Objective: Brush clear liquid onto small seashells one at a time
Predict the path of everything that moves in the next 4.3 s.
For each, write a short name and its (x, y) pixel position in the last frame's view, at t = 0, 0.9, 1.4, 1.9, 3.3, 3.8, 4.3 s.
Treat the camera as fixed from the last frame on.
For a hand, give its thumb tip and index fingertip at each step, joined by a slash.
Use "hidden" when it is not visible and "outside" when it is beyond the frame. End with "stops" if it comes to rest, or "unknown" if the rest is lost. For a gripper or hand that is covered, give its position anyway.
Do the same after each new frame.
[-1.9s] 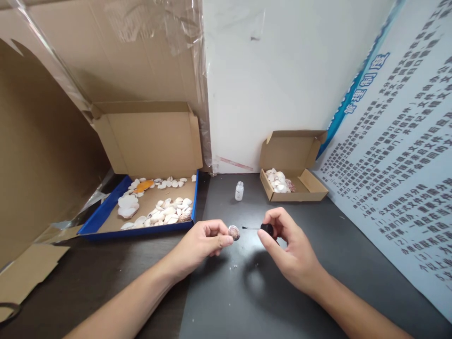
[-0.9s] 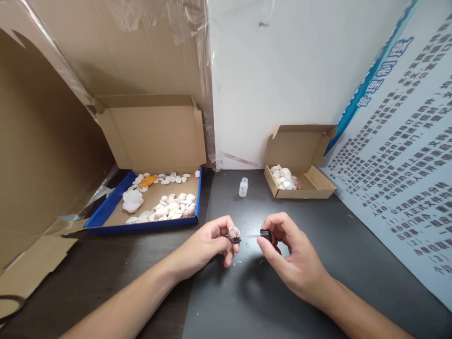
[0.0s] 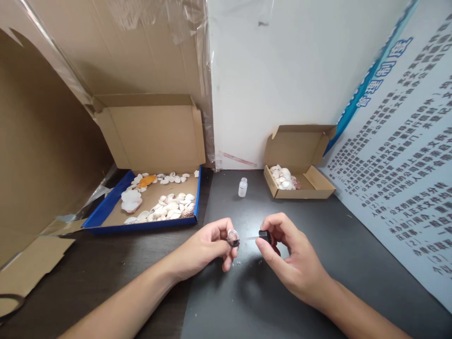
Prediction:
small brown and white seashell: (233, 237) (233, 238) (233, 237) (233, 235) (234, 227) stops
left hand: (238, 249)/(231, 242) (235, 253)/(229, 243) (231, 253)/(229, 242) (235, 241)/(230, 240) (237, 232)/(227, 233) (237, 233)/(227, 233) (238, 236)/(227, 235)

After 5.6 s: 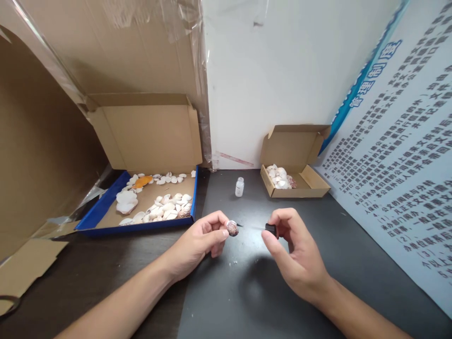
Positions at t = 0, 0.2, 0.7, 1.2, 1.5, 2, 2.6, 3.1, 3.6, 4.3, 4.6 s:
small brown and white seashell: (232, 228) (233, 229) (233, 230) (234, 230) (233, 230) (233, 232) (235, 234) (235, 236) (236, 235) (235, 236) (232, 237)
left hand: (233, 231)/(228, 233) (234, 232)/(229, 232) (235, 231)/(230, 234) (235, 231)/(231, 234) (235, 232)/(231, 234) (236, 233)/(232, 236) (239, 236)/(232, 238) stops

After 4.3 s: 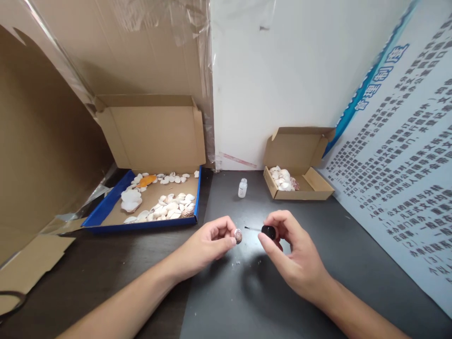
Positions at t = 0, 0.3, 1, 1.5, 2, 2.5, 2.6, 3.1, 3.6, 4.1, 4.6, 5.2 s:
left hand: (243, 239)/(233, 240) (241, 237)/(233, 241) (239, 235)/(235, 242) (241, 239)/(235, 241) (241, 236)/(236, 242) (240, 233)/(236, 241) (241, 233)/(236, 241) (240, 237)/(233, 246) (242, 238)/(235, 247) stops

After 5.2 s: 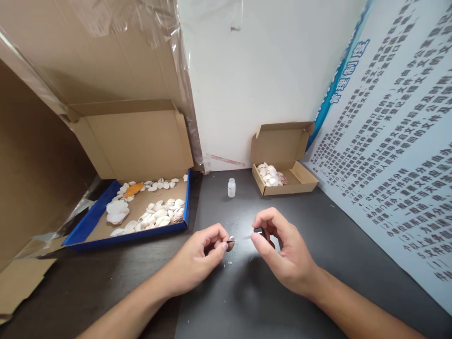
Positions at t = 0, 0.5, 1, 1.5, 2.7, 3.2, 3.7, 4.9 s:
small brown and white seashell: (230, 243) (228, 241) (223, 237) (221, 239) (220, 236) (221, 236) (221, 244) (218, 233)
black cap with applicator brush: (255, 234) (253, 233) (254, 231) (249, 235) (248, 238) (256, 237) (254, 246) (256, 241)
left hand: (231, 241)/(226, 251) (230, 238)/(224, 246) (225, 234)/(217, 241) (222, 235)/(216, 242) (223, 232)/(213, 238) (223, 235)/(218, 240) (220, 244)/(218, 247) (220, 236)/(211, 236)
right hand: (252, 236)/(253, 232) (252, 234)/(252, 233) (255, 229)/(254, 228) (249, 235)/(254, 234) (247, 239)/(255, 239) (252, 236)/(260, 237) (249, 247)/(256, 248) (251, 242)/(254, 239)

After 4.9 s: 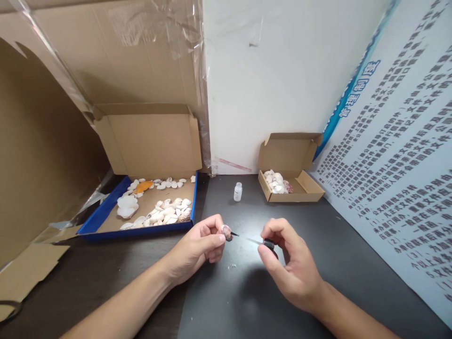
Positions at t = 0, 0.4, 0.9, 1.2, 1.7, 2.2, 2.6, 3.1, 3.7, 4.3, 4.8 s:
black cap with applicator brush: (263, 244) (257, 241) (259, 240) (258, 240) (256, 241) (258, 243) (255, 239) (257, 239) (257, 232) (257, 229) (258, 234)
left hand: (230, 236)/(219, 236) (228, 237)/(223, 238) (234, 234)/(225, 240) (234, 237)/(224, 241) (232, 242)/(225, 243) (235, 243)/(224, 244) (235, 242)/(227, 244) (234, 233)/(224, 236) (233, 232)/(226, 234) (233, 233)/(225, 239) (236, 240)/(227, 244)
right hand: (259, 245)/(261, 242) (254, 244)/(259, 240) (254, 241)/(256, 238) (253, 242)/(255, 238) (253, 244)/(255, 239) (253, 244)/(255, 238) (252, 241)/(254, 238) (253, 238)/(254, 237) (252, 232)/(252, 231) (257, 228)/(249, 233) (257, 232)/(256, 240)

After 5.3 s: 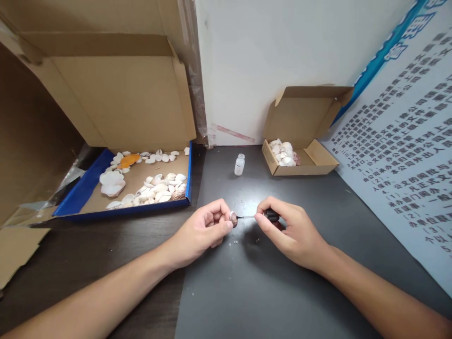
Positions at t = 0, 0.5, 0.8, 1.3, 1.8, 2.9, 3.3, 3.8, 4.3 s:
left hand: (239, 222)/(227, 224) (241, 223)/(232, 225) (238, 221)/(231, 225) (241, 224)/(229, 226) (241, 225)/(229, 227) (239, 228)/(231, 231) stops
right hand: (257, 216)/(262, 224) (256, 220)/(253, 224) (255, 223)/(252, 226) (260, 220)/(257, 224) (255, 225)/(252, 228) (258, 223)/(258, 227) (260, 220)/(260, 222) (260, 220)/(264, 223) (259, 219)/(263, 224)

